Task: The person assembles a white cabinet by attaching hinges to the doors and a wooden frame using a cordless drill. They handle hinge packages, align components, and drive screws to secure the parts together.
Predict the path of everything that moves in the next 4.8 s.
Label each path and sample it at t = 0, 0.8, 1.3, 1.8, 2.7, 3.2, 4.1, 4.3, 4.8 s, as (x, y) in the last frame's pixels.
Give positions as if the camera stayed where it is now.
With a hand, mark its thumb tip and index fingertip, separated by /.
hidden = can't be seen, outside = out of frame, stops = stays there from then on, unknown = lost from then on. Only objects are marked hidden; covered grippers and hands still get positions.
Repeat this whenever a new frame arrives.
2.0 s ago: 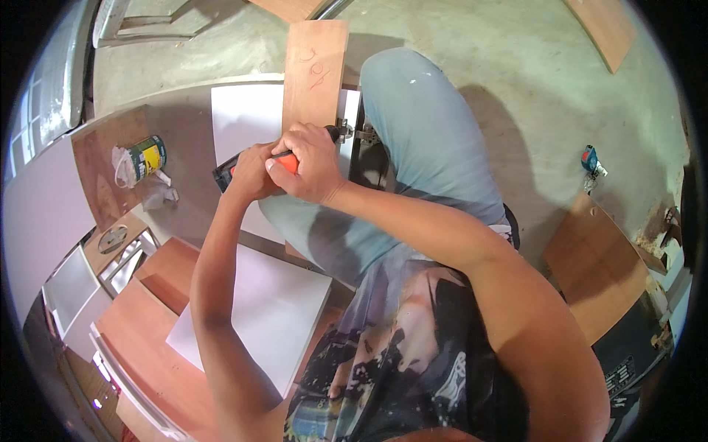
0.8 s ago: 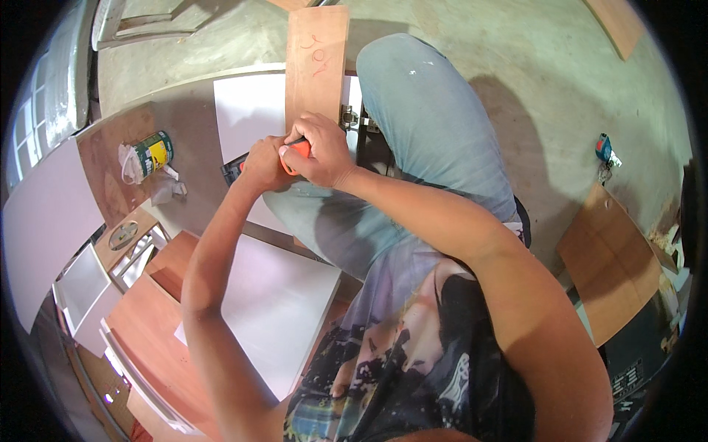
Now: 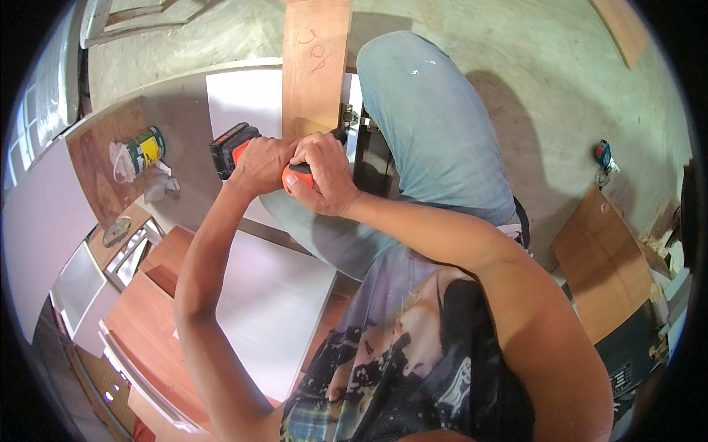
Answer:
orange and black cordless drill: (282, 164) (276, 174) (215, 285) (240, 267) (246, 264) stops
plywood plank with red writing: (312, 102) (312, 102) (312, 102) (312, 102) (306, 133) (300, 122) (246, 395) (269, 440) (333, 381)
left hand: (296, 171)/(295, 156) (292, 169)/(290, 152) (229, 258)/(218, 255) (249, 248)/(242, 255) (303, 226)/(306, 230) (292, 216)/(299, 218) (349, 339)/(335, 345) (347, 345)/(333, 351) (370, 320)/(369, 325)
right hand: (292, 181)/(299, 162) (289, 169)/(295, 152) (319, 90)/(327, 89) (329, 99)/(339, 97) (322, 10)/outside outside (151, 337)/(147, 329) (259, 398)/(248, 392) (285, 315)/(277, 312)

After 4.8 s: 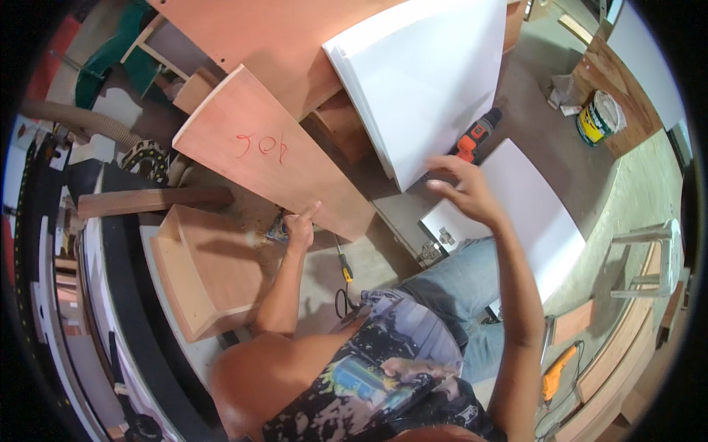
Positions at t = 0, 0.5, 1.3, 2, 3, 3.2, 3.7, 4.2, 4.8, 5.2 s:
plywood plank with red writing: (282, 160) (297, 169) (310, 177) stops
white cabinet door with metal hinges: (518, 215) (518, 215) (518, 215) (513, 232) (521, 222) (528, 201) (563, 163) (559, 169) (607, 206) (603, 197)
left hand: (318, 205)/(309, 194) (307, 197)/(303, 191) (435, 208)/(423, 192) (451, 202)/(424, 190) (467, 184)/(460, 176) (494, 155)/(491, 151) (604, 137)/(595, 123) (602, 140)/(595, 121) (640, 166)/(606, 159) (600, 198)/(593, 169)
right hand: (431, 186)/(432, 162) (557, 296)/(557, 294) (523, 298)/(525, 311) (526, 306)/(525, 325) (532, 305)/(522, 316) (534, 294)/(516, 300) (525, 250)/(507, 246) (525, 253)/(521, 258) (658, 180)/(648, 175) (634, 156)/(652, 196)

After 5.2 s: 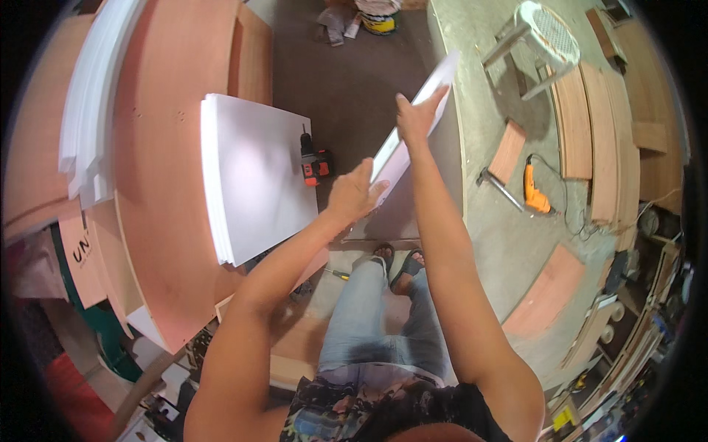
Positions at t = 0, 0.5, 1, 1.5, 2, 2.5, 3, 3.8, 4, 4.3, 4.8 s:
white cabinet door with metal hinges: (400, 149) (410, 134) (409, 126) (330, 41) outside outside outside hidden hidden hidden (232, 35)
left hand: (385, 183)/(369, 168) (394, 190)/(383, 179) (390, 202)/(388, 182) (335, 152)/(325, 130) (271, 40)/(263, 30) (244, 22)/(239, 17) (246, 43)/(239, 44) (240, 57)/(233, 63) (251, 51)/(243, 58) (308, 57)/(306, 71) (231, 59)/(224, 91)
right hand: (400, 95)/(447, 86) (416, 116)/(442, 97) (418, 122)/(425, 119) (323, 42)/(343, 35) outside outside (231, 2)/(247, 4) (242, 12)/(255, 16) (244, 14)/(256, 19) (247, 30)/(257, 39) (219, 86)/(251, 113)

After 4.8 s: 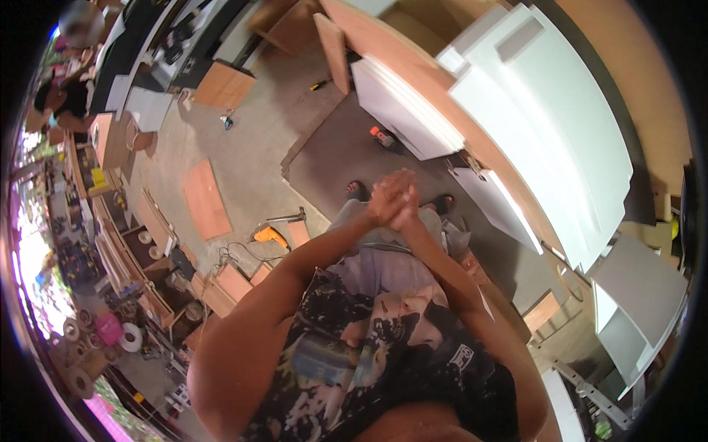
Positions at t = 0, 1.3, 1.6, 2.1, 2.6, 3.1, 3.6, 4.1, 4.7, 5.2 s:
white cabinet door with two round holes: (400, 119) (400, 119) (400, 119) (400, 119) (400, 119) (403, 119) (404, 134) (401, 129) (344, 103) (295, 131)
left hand: (407, 199)/(408, 178) (238, 127)/(240, 133) (231, 100)/(235, 100) (219, 110)/(223, 114) (301, 93)/(307, 91) (377, 92)/(388, 90) (386, 111)/(399, 107) (389, 111)/(401, 109) (324, 85)/(340, 81) (285, 113)/(295, 110)
right hand: (415, 178)/(390, 172) (303, 67)/(310, 55) (315, 31)/(324, 17) (226, 121)/(229, 124) (232, 106)/(232, 109) (248, 113)/(248, 111) (255, 140)/(257, 138) (231, 138)/(229, 134) (241, 125)/(246, 128) (207, 122)/(209, 120)

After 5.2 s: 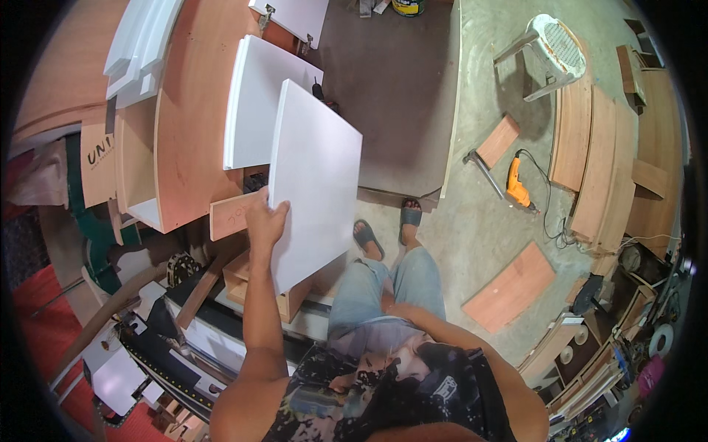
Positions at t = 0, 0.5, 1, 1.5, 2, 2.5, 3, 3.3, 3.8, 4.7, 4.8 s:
white cabinet door with two round holes: (315, 182) (351, 134) (390, 133) (429, 150) (425, 140) (401, 132) (389, 135) stops
left hand: (285, 201)/(277, 190) (336, 149)/(327, 137) (408, 158)/(394, 142) (371, 173)/(365, 170) (379, 154)/(365, 151) (350, 136)/(341, 139) (347, 168)/(333, 155) (365, 166)/(350, 149) (419, 179)/(425, 173) (366, 221)/(366, 205) (356, 217)/(357, 214)
right hand: (385, 321)/(385, 320) (382, 244)/(381, 236) (430, 162)/(403, 158) (488, 161)/(486, 167) (485, 151)/(483, 155) (452, 143)/(455, 150) (433, 179)/(442, 167) (428, 192)/(438, 180) (450, 229)/(459, 225) (463, 217)/(446, 217) (462, 217)/(446, 216)

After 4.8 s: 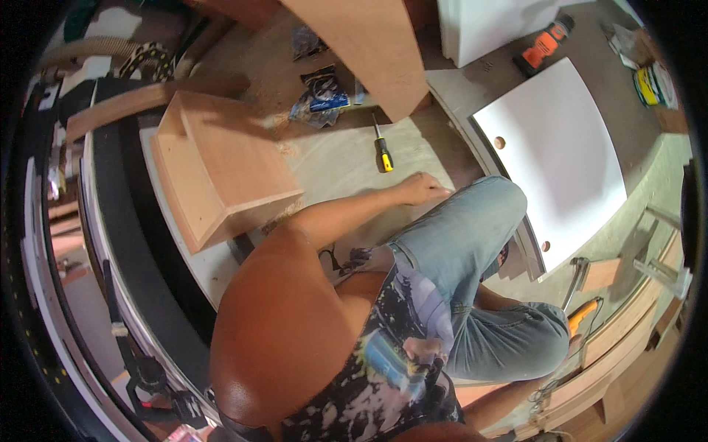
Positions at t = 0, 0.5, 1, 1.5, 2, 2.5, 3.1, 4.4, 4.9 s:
blue plastic hinge packet: (327, 101) (327, 101) (347, 95) (460, 191) (493, 212) (491, 214) (484, 215) (484, 218) (484, 225)
left hand: (446, 198)/(442, 194) (330, 120)/(331, 118) (334, 93)/(333, 91) (435, 157)/(444, 146) (498, 176)/(502, 178) (505, 187)/(510, 168) (512, 198)/(515, 196) (391, 148)/(394, 142) (471, 218)/(482, 206)
right hand: (578, 334)/(559, 314) (584, 302)/(572, 294) (587, 304)/(586, 291) (452, 232)/(467, 192) (522, 208)/(515, 202) (517, 207)/(506, 199) (513, 203)/(497, 200) (479, 217)/(520, 203) (471, 227)/(515, 201)

